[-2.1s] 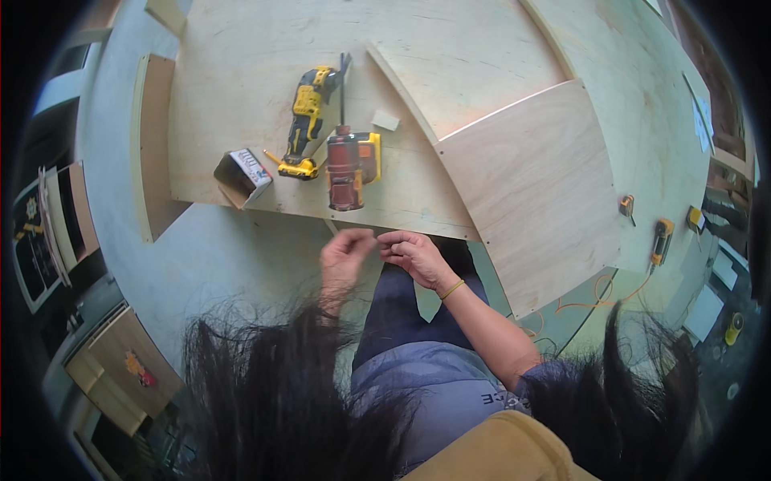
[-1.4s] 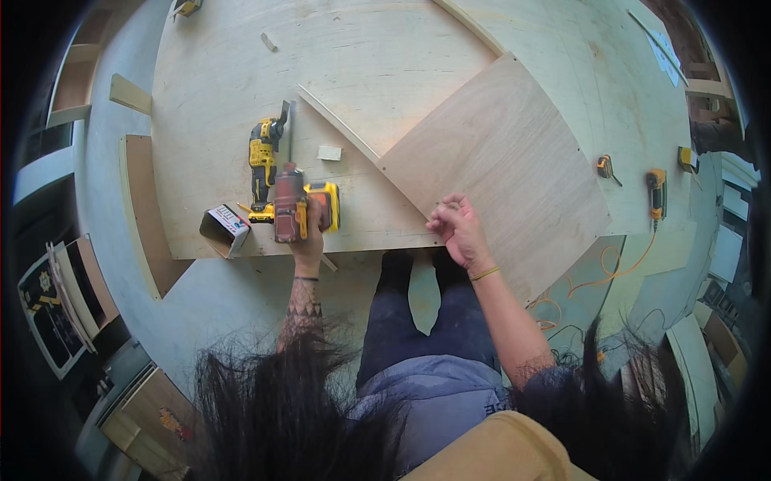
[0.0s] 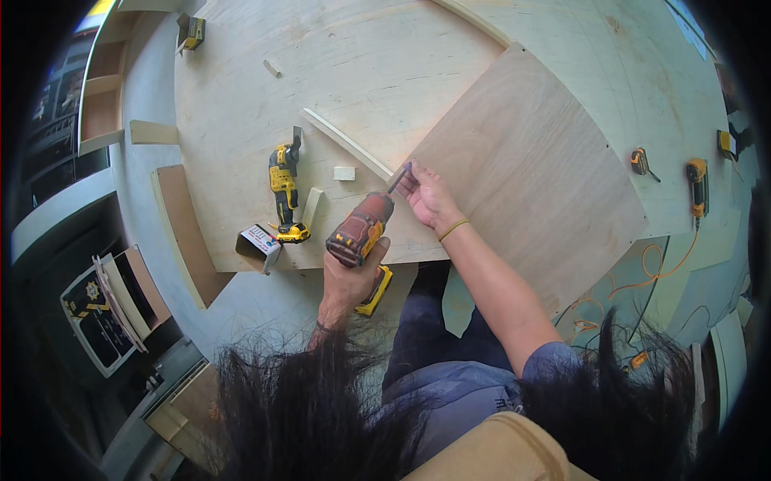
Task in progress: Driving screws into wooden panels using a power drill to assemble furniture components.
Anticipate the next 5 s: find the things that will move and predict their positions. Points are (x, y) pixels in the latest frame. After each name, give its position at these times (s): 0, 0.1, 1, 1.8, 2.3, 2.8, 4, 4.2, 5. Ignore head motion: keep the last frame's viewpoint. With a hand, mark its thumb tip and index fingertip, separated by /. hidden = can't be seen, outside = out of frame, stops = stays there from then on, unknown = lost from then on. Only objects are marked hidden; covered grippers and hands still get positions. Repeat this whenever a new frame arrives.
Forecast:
red and yellow cordless impact driver: (360, 230) (359, 221) (349, 196) (363, 195) (380, 259) (373, 256) (416, 89) (439, 81) (453, 71)
left hand: (386, 245)/(373, 229) (384, 236)/(371, 219) (374, 208)/(364, 191) (387, 208)/(377, 188) (403, 271)/(403, 255) (396, 273)/(398, 259) (446, 114)/(431, 106) (462, 102)/(445, 95) (474, 91)/(453, 93)
right hand: (416, 160)/(409, 165) (414, 159)/(406, 163) (447, 172)/(446, 177) (497, 180)/(498, 179) (478, 178)/(472, 174) (474, 177)/(467, 174) (517, 173)/(579, 159) (516, 175)/(577, 160) (512, 176)/(571, 162)

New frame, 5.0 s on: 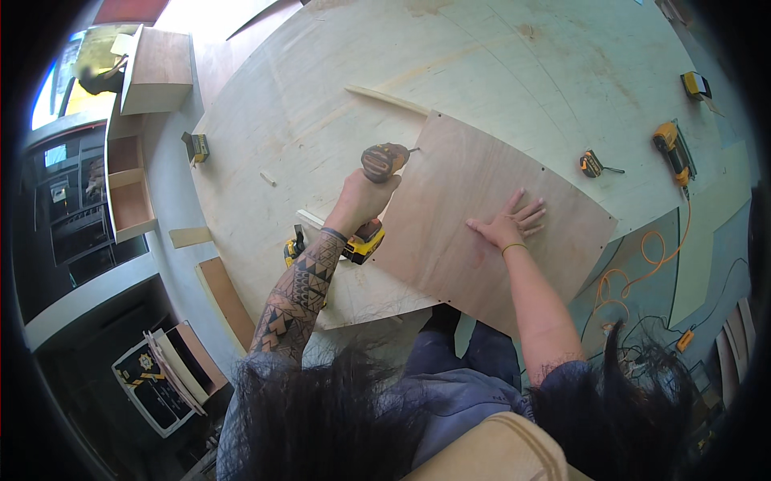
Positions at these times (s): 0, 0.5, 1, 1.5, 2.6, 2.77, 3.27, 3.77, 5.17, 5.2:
red and yellow cordless impact driver: (383, 164) (393, 165) (391, 161) (387, 162) (376, 163) (376, 199) (305, 362) (305, 341) stops
plywood panel assembly with wooden strips: (492, 219) (492, 219) (492, 219) (492, 219) (492, 219) (492, 219) (492, 219) (492, 219) (498, 235) (499, 232)
left hand: (397, 179)/(387, 182) (403, 184)/(394, 187) (400, 182)/(389, 189) (397, 184)/(386, 189) (408, 170)/(403, 185) (418, 191)/(411, 197) (345, 336)/(338, 331) (331, 316)/(326, 318) (403, 291)/(397, 282) (409, 294)/(402, 284)
right hand: (472, 223)/(527, 191) (472, 224)/(526, 191) (471, 225)/(524, 193) (470, 225)/(523, 192) (476, 219)/(530, 187) (484, 220)/(535, 186) (468, 270)/(482, 229) unknown

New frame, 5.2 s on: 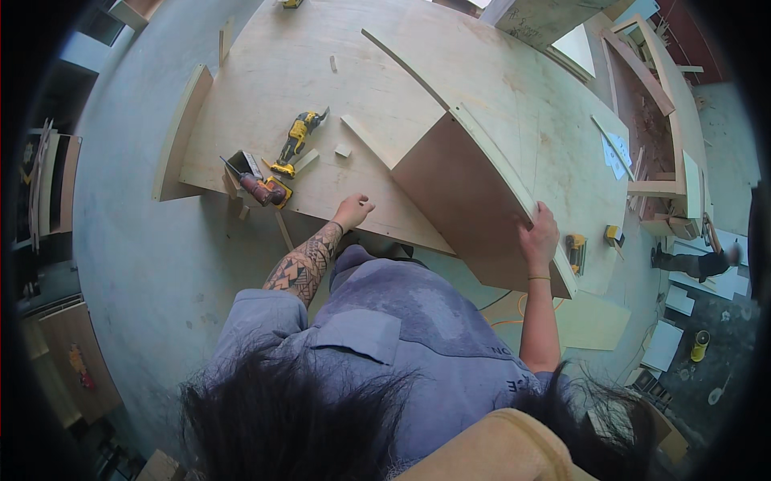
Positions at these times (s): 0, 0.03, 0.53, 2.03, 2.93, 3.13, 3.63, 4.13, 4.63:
plywood panel assembly with wooden strips: (472, 204) (474, 203) (480, 197) (461, 186) (449, 198) (435, 190) stops
left hand: (373, 206)/(365, 199) (375, 211)/(367, 204) (366, 234)/(359, 231) (256, 175)/(256, 174) (250, 174)/(244, 174) (245, 173)/(240, 176) (225, 175)/(225, 179) (262, 218)/(255, 210) (272, 182)/(260, 168)
right hand: (516, 218)/(540, 204) (517, 216)/(541, 203) (535, 183)/(545, 184) (431, 201)/(448, 198) (419, 253)/(435, 257) (420, 259)/(435, 264) (370, 224)/(372, 222) (319, 201)/(317, 211) (379, 227)/(377, 224)

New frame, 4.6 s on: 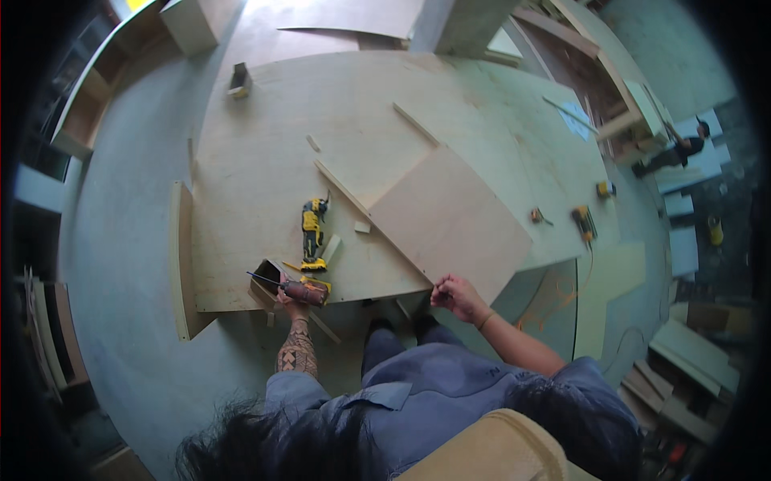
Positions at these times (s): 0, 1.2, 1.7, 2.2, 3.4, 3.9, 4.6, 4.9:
red and yellow cordless impact driver: (302, 291) (404, 292) (407, 306) (379, 244) (376, 191) (375, 188) (373, 190) (368, 190)
left hand: (302, 285)/(284, 275) (407, 307)/(400, 294) (409, 319)/(402, 306) (383, 256)/(375, 261) (369, 208)/(359, 216) stops
right hand: (440, 286)/(436, 284) (475, 244)/(470, 245) (463, 260)/(459, 262) (431, 271)/(440, 269) (435, 285)/(468, 271) stops

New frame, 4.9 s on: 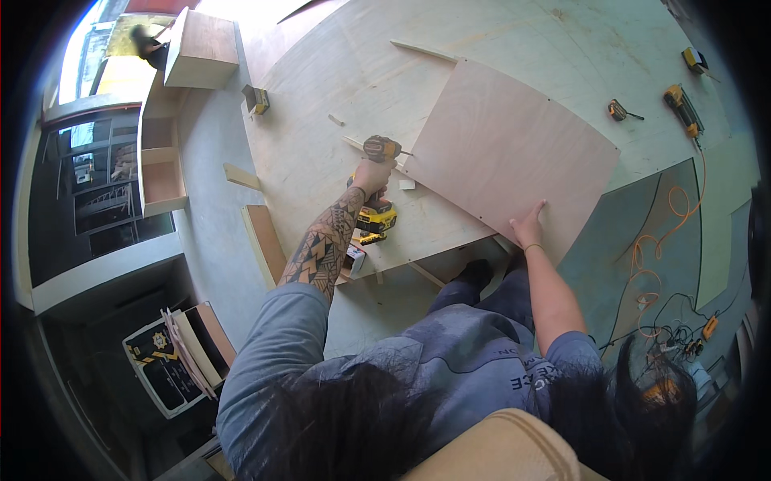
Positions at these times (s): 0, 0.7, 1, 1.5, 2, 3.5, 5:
red and yellow cordless impact driver: (382, 150) (410, 262) (397, 270) (417, 258) (420, 258) (420, 80) (429, 54)
left hand: (399, 161)/(392, 171) (423, 276)/(420, 267) (415, 283)/(411, 268) (432, 277)/(428, 261) (438, 276)/(436, 261) (437, 93)/(430, 101) (442, 70)/(433, 78)
right hand: (517, 224)/(550, 204) (503, 227)/(501, 223) (478, 205)/(472, 208) (488, 202)/(484, 204) (498, 202)/(494, 202) (528, 205)/(566, 177) (526, 207)/(565, 180)

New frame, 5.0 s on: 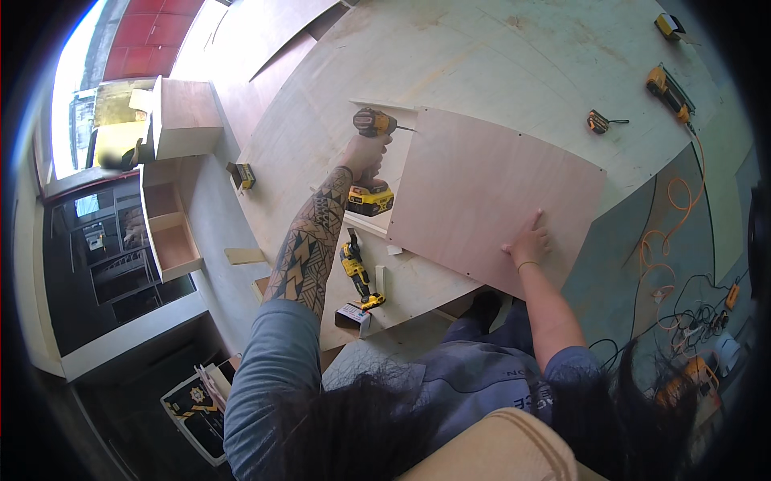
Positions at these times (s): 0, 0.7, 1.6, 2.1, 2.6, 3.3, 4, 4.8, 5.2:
red and yellow cordless impact driver: (373, 125) (381, 126) (377, 125) (375, 123) (367, 116) (375, 114) (382, 104) (385, 110) (375, 178)
left hand: (390, 140)/(384, 150) (397, 138)/(392, 149) (394, 147)/(388, 148) (386, 147)/(379, 150) (385, 131)/(374, 143) (389, 129)/(380, 140) (395, 122)/(384, 132) (398, 126)/(389, 137) (398, 184)/(395, 189)
right hand: (509, 248)/(544, 211) (509, 249)/(542, 212) (508, 187)/(536, 167) (506, 159)/(531, 145) stops

